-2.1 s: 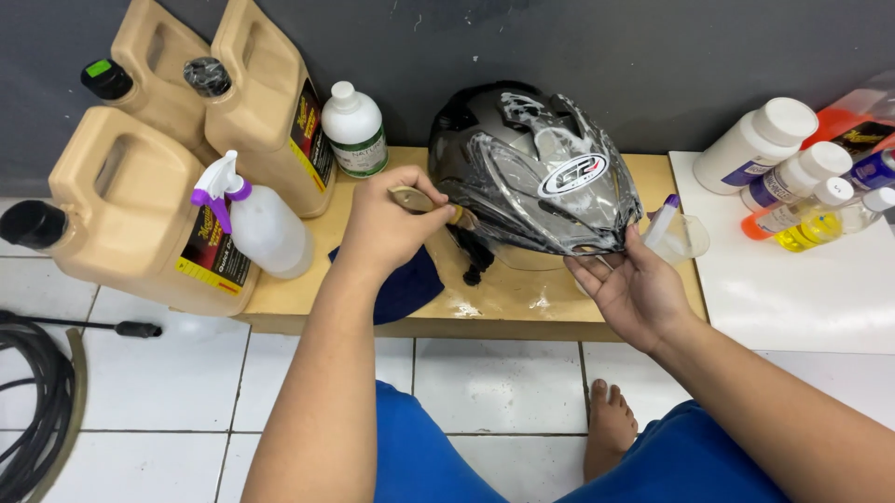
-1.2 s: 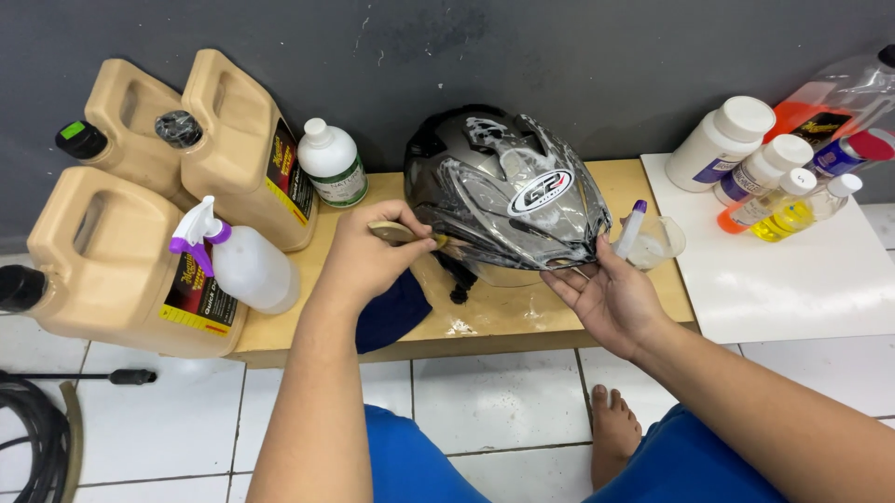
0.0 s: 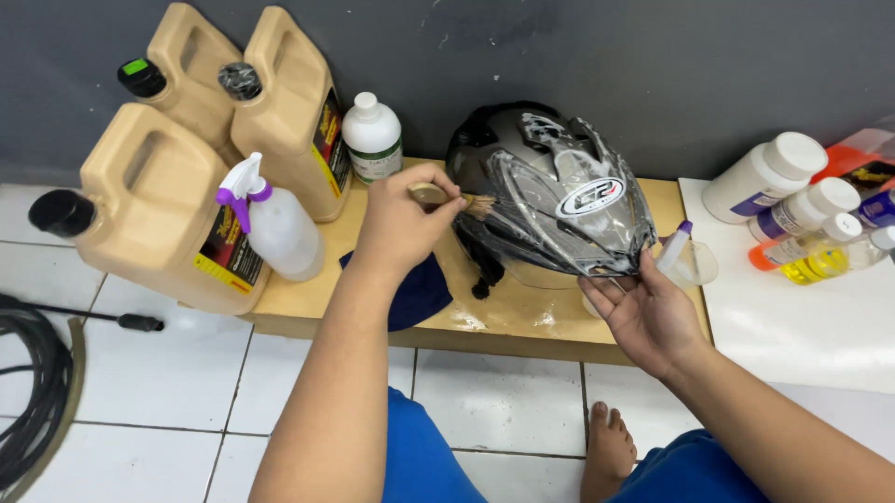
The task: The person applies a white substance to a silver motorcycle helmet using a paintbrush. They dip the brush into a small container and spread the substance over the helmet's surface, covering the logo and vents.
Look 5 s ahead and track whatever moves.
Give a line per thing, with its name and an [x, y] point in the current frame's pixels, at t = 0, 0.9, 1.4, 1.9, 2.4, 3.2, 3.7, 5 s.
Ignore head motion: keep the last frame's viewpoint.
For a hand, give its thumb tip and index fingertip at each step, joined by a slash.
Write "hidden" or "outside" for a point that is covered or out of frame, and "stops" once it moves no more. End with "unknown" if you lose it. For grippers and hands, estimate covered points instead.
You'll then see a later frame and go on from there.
silver motorcycle helmet: [548, 191] [543, 191] [542, 195] [546, 188] [547, 189] [540, 188] [541, 189] [527, 188]
wooden-handled paintbrush: [450, 198] [432, 197] [444, 211] [490, 231] [508, 235] [469, 192] [466, 188] [584, 254]
left hand: [459, 197]/[460, 191] [441, 209]/[441, 208] [460, 230]/[457, 230] [511, 247]/[515, 236] [537, 255]/[538, 240] [482, 198]/[491, 190] [477, 193]/[484, 186] [590, 259]/[597, 231]
right hand: [650, 250]/[613, 245] [652, 249]/[619, 234] [649, 252]/[619, 239] [655, 247]/[619, 241] [640, 251]/[604, 247] [614, 256]/[573, 253] [615, 260]/[571, 266] [572, 276]/[566, 247]

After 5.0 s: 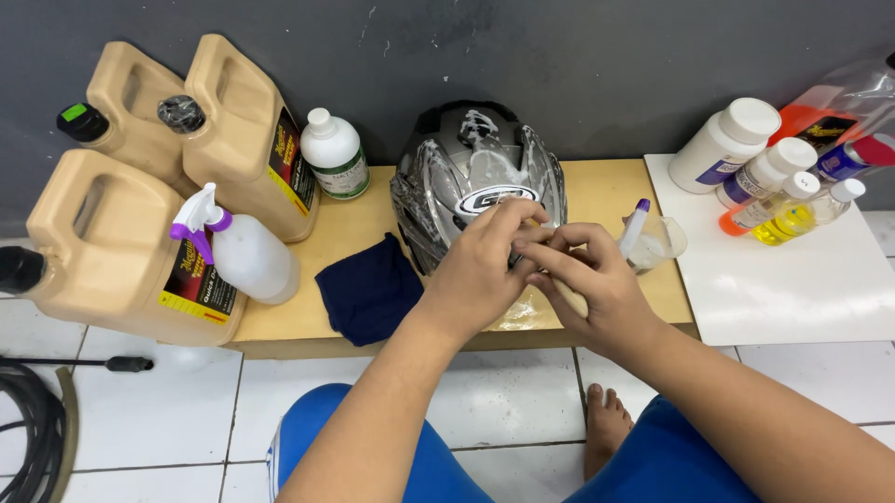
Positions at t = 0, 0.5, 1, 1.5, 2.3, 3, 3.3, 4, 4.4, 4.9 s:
silver motorcycle helmet: [478, 184] [478, 184] [473, 188] [489, 183] [488, 187] [481, 186] [473, 187] [460, 185] [461, 185] [468, 181]
wooden-handled paintbrush: [538, 246] [571, 223] [585, 205] [592, 229] [589, 245] [600, 216] [541, 180] [440, 114] [438, 97] [509, 158]
left hand: [545, 250]/[546, 223] [421, 298]/[391, 276] [459, 265]/[424, 269] [460, 265]/[446, 275] [461, 267]/[442, 271] [459, 258]/[440, 264] [459, 258]/[440, 269] [459, 254]/[434, 274] stops
right hand: [532, 269]/[520, 241] [570, 214]/[560, 215] [598, 185]/[587, 198] [599, 214]/[589, 226] [598, 229]/[587, 242] [609, 199]/[598, 210] [542, 172]/[540, 174] [433, 99]/[433, 103] [426, 79]/[426, 99] [496, 138]/[495, 158]

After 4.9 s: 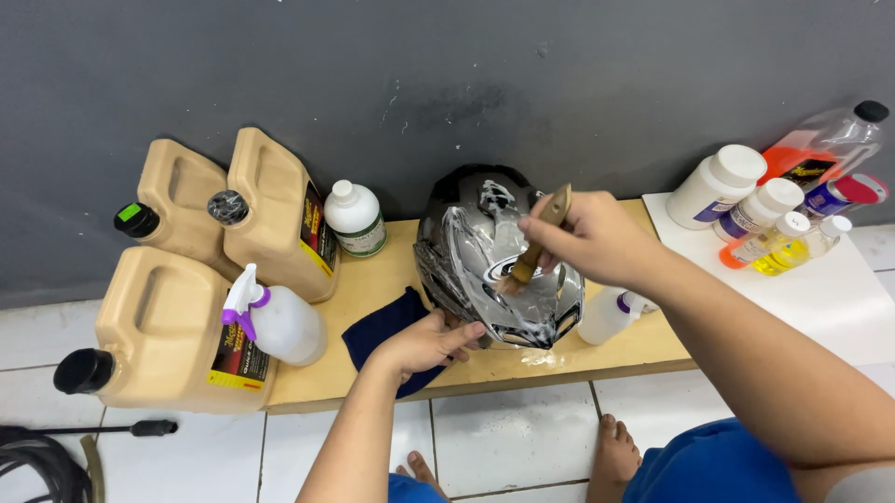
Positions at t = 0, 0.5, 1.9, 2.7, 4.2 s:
wooden-handled paintbrush: [538, 240] [566, 262] [647, 278] [642, 288] [638, 250]
left hand: [494, 320]/[463, 332] [495, 322]/[462, 326] [492, 331]/[468, 326] [486, 329]/[468, 320] [474, 326]/[449, 309]
right hand: [526, 224]/[525, 240] [564, 249]/[556, 262] [649, 264]/[639, 280] [645, 273]/[638, 292] [647, 236]/[639, 244]

